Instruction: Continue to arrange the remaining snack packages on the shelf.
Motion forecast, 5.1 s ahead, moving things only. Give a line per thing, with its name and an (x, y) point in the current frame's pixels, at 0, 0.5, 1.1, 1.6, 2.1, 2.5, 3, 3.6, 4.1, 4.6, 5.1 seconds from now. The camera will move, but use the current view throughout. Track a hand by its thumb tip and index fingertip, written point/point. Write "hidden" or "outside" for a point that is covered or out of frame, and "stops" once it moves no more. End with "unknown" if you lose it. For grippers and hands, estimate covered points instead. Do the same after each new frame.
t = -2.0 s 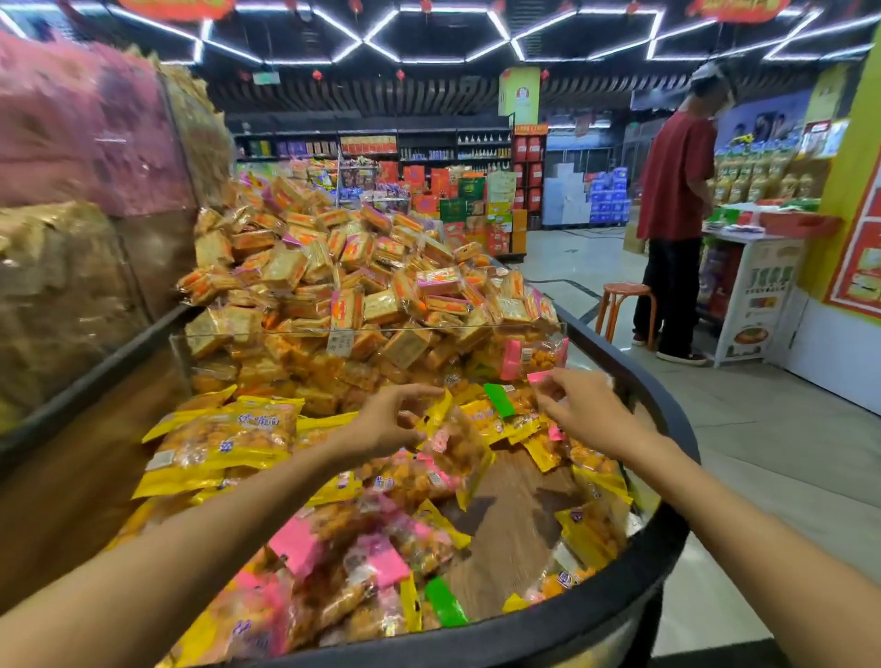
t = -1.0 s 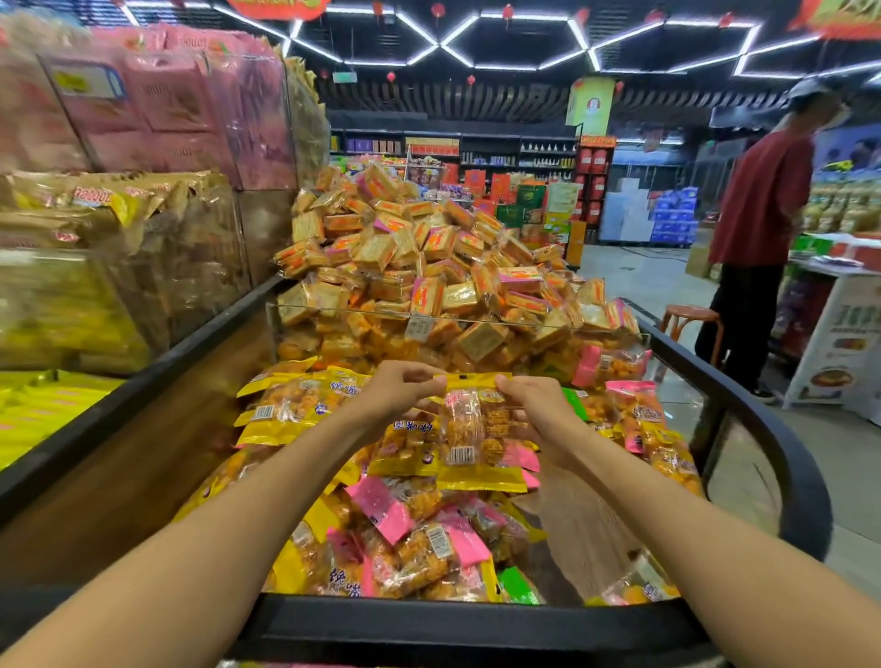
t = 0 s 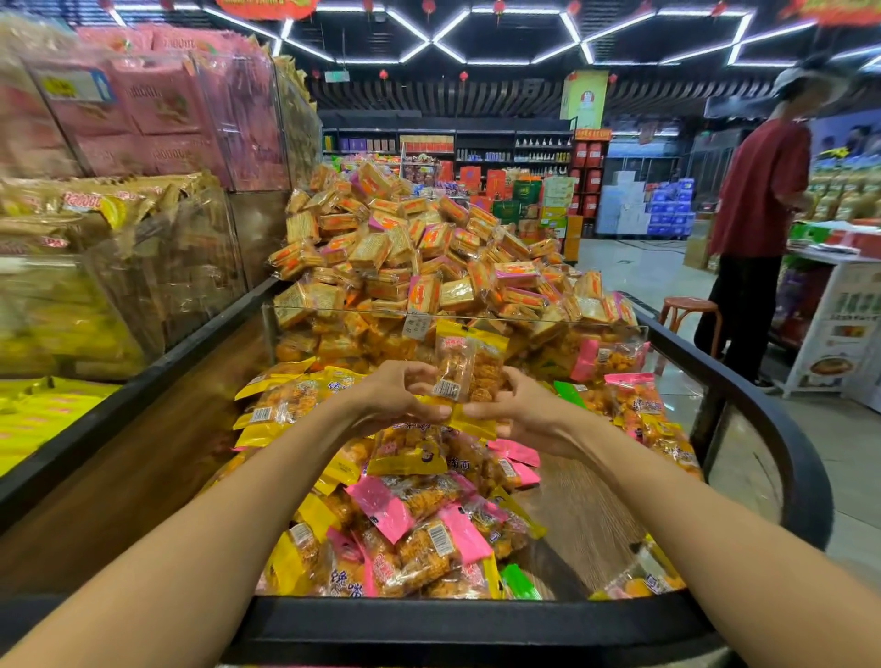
yellow snack packet: (467, 375) (482, 365) (465, 382) (464, 408) (464, 409) (468, 416) (444, 387) (459, 365) (459, 365) (372, 389) (391, 387)
left hand: (442, 424)/(439, 379) (456, 359)/(444, 345) (458, 348)/(475, 370) (456, 350)/(467, 374) (453, 347)/(463, 370) (452, 347)/(469, 369) (418, 325)/(429, 352) (456, 405)/(445, 367) (458, 376)/(434, 349) (374, 382)/(356, 370) (403, 365)/(390, 338)
right hand: (461, 414)/(467, 377) (479, 416)/(497, 368) (490, 341)/(493, 352) (492, 345)/(498, 383) (493, 343)/(501, 386) (493, 351)/(493, 388) (462, 440)/(472, 387) (476, 417)/(474, 373) (464, 403)/(464, 376) (495, 382)/(499, 368) (581, 361)/(577, 363)

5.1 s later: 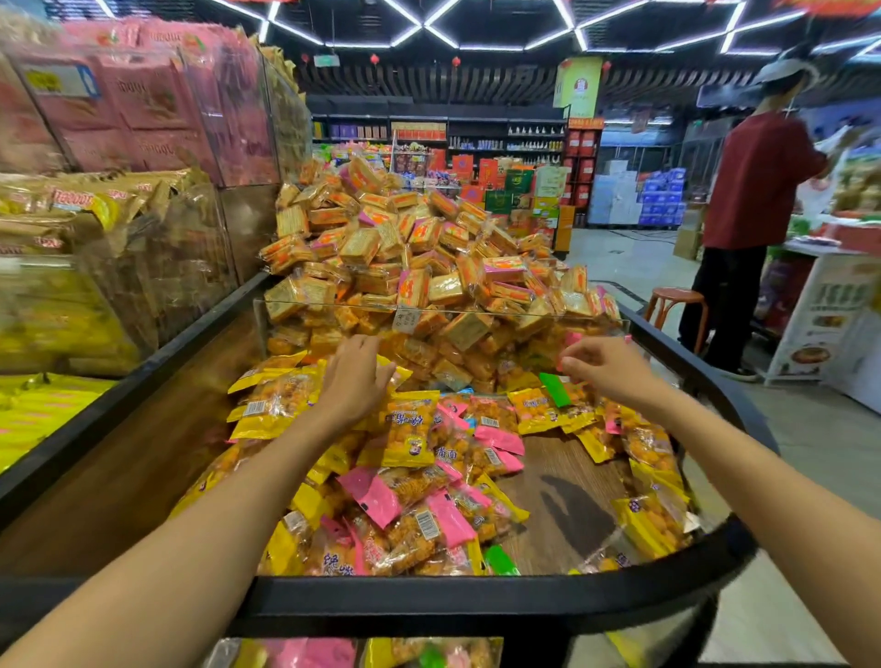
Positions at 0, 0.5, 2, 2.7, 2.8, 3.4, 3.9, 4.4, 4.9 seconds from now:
yellow snack packet: (381, 380) (340, 376) stops
yellow snack packet: (608, 556) (608, 556) (420, 411) (445, 421) (439, 419) (431, 391) (435, 364) stops
left hand: (392, 360)/(379, 333) (612, 513)/(570, 521) (434, 397)/(409, 405) (427, 366)/(433, 385) (423, 366)/(431, 379) (410, 347)/(415, 355) (437, 385)/(419, 378) (424, 414)/(413, 381) (430, 394)/(411, 365)
right hand: (561, 356)/(557, 357) (680, 421)/(679, 418) (435, 372)/(452, 369) (457, 370)/(456, 380) (454, 368)/(451, 380) (426, 378)/(430, 383) (449, 418)/(442, 393) (443, 414)/(462, 377) (448, 405)/(460, 368)

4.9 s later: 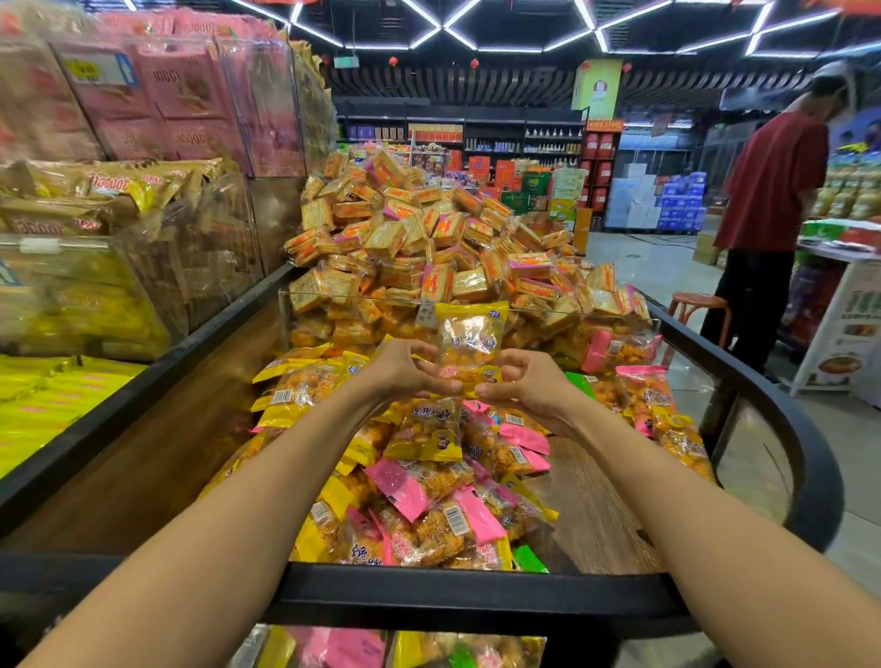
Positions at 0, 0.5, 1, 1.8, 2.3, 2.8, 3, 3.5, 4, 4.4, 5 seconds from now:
yellow snack packet: (469, 348) (441, 349) (471, 372) (473, 381) (470, 380) (443, 357) (455, 338) (462, 334) (407, 364) (443, 387) (443, 387)
left hand: (461, 386)/(440, 357) (437, 323)/(448, 354) (462, 331)/(471, 354) (459, 318)/(469, 348) (458, 319)/(470, 336) (422, 297)/(436, 323) (475, 348)/(460, 345) (445, 391)/(427, 340) (402, 355)/(377, 351) (413, 374)/(388, 364) (456, 356)/(444, 355)
right hand: (480, 398)/(490, 361) (429, 401)/(433, 359) (484, 333)/(495, 350) (493, 321)/(496, 350) (495, 318)/(493, 354) (455, 418)/(446, 385) (467, 398)/(456, 371) (470, 396)/(475, 362) (491, 384)/(487, 368) (494, 393)/(495, 391) (634, 391)/(632, 386)

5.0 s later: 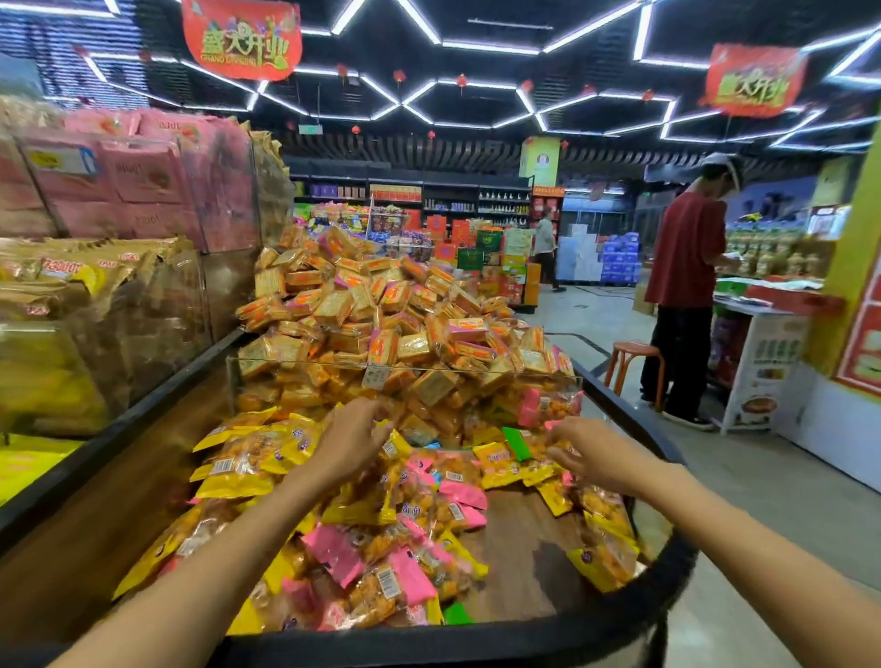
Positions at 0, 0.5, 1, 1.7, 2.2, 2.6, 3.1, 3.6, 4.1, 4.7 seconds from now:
pink snack packet: (564, 443) (564, 443) (575, 444) (430, 418) (412, 463) (405, 461) (402, 459) (383, 436) (396, 418) (415, 404)
left hand: (391, 423)/(381, 421) (558, 436)/(543, 448) (561, 433)/(561, 439) (406, 398)/(407, 400) (394, 432)/(389, 441) (388, 415)/(389, 431) (389, 406)/(393, 415) (358, 389)/(364, 403) (371, 473)/(372, 432) (387, 423)/(377, 399)
right hand: (545, 450)/(545, 444) (617, 458)/(615, 449) (614, 465)/(613, 443) (526, 426)/(523, 425) (444, 393)/(438, 419) (425, 411)/(419, 421) (424, 409)/(418, 420) (405, 492)/(398, 450) (411, 472)/(421, 428) (406, 432)/(424, 403)

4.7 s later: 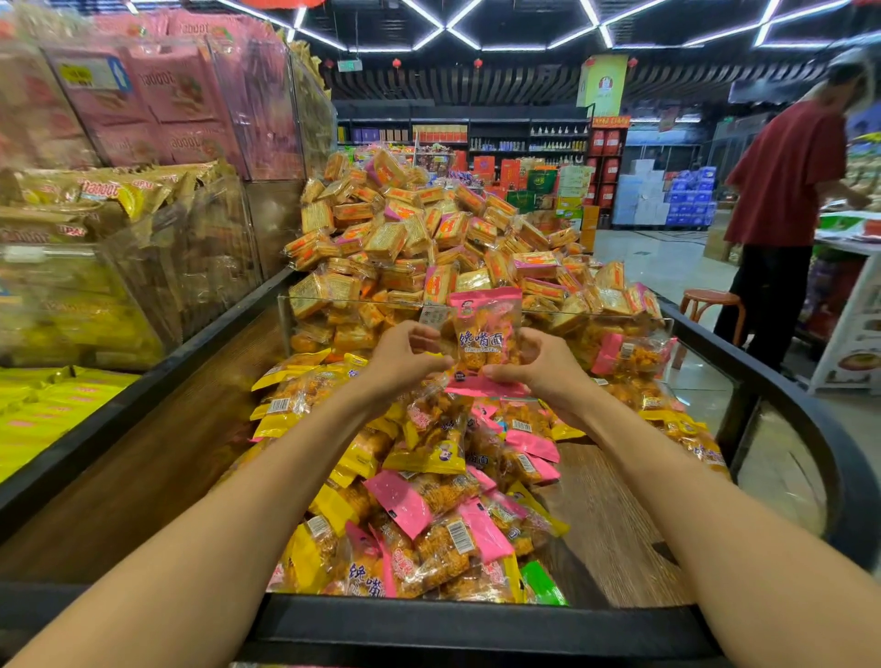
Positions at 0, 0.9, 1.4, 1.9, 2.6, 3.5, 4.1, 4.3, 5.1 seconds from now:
pink snack packet: (486, 342) (482, 381) (472, 387) (463, 378) (462, 346) (411, 348) (407, 379) (406, 380) (393, 387)
left hand: (455, 362)/(441, 336) (474, 339)/(484, 363) (457, 334)/(462, 356) (443, 321)/(452, 334) (471, 365)/(440, 348) (406, 338)/(380, 328) (414, 374)/(384, 348) (411, 363)/(386, 343) (673, 417)/(646, 438)
right hand: (476, 373)/(494, 341) (495, 316)/(498, 352) (486, 328)/(481, 349) (470, 338)/(467, 344) (475, 398)/(483, 355) (494, 364)/(495, 342) (539, 377)/(534, 366) (612, 380)/(607, 371) (754, 410)/(746, 398)

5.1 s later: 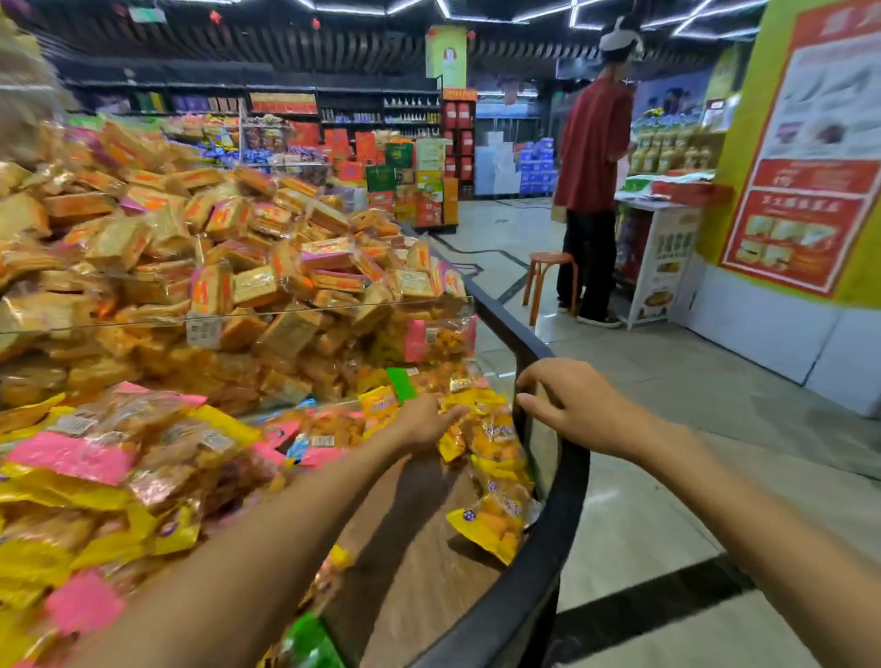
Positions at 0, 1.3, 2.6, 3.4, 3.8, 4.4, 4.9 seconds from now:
yellow snack packet: (487, 427) (187, 448) (188, 465) (181, 388) (194, 383) (145, 403) (180, 446)
left hand: (464, 404)/(444, 429) (156, 469)/(127, 455) (108, 397)/(127, 423) (114, 495)/(127, 414) (110, 467)/(134, 405) (101, 384)/(138, 409) (112, 381)/(128, 420)
right hand: (512, 392)/(512, 378) (189, 359)/(217, 402) (183, 371)/(180, 407) (187, 470)/(205, 415) (170, 427)/(198, 385) (153, 376)/(156, 363) (173, 355)/(196, 394)

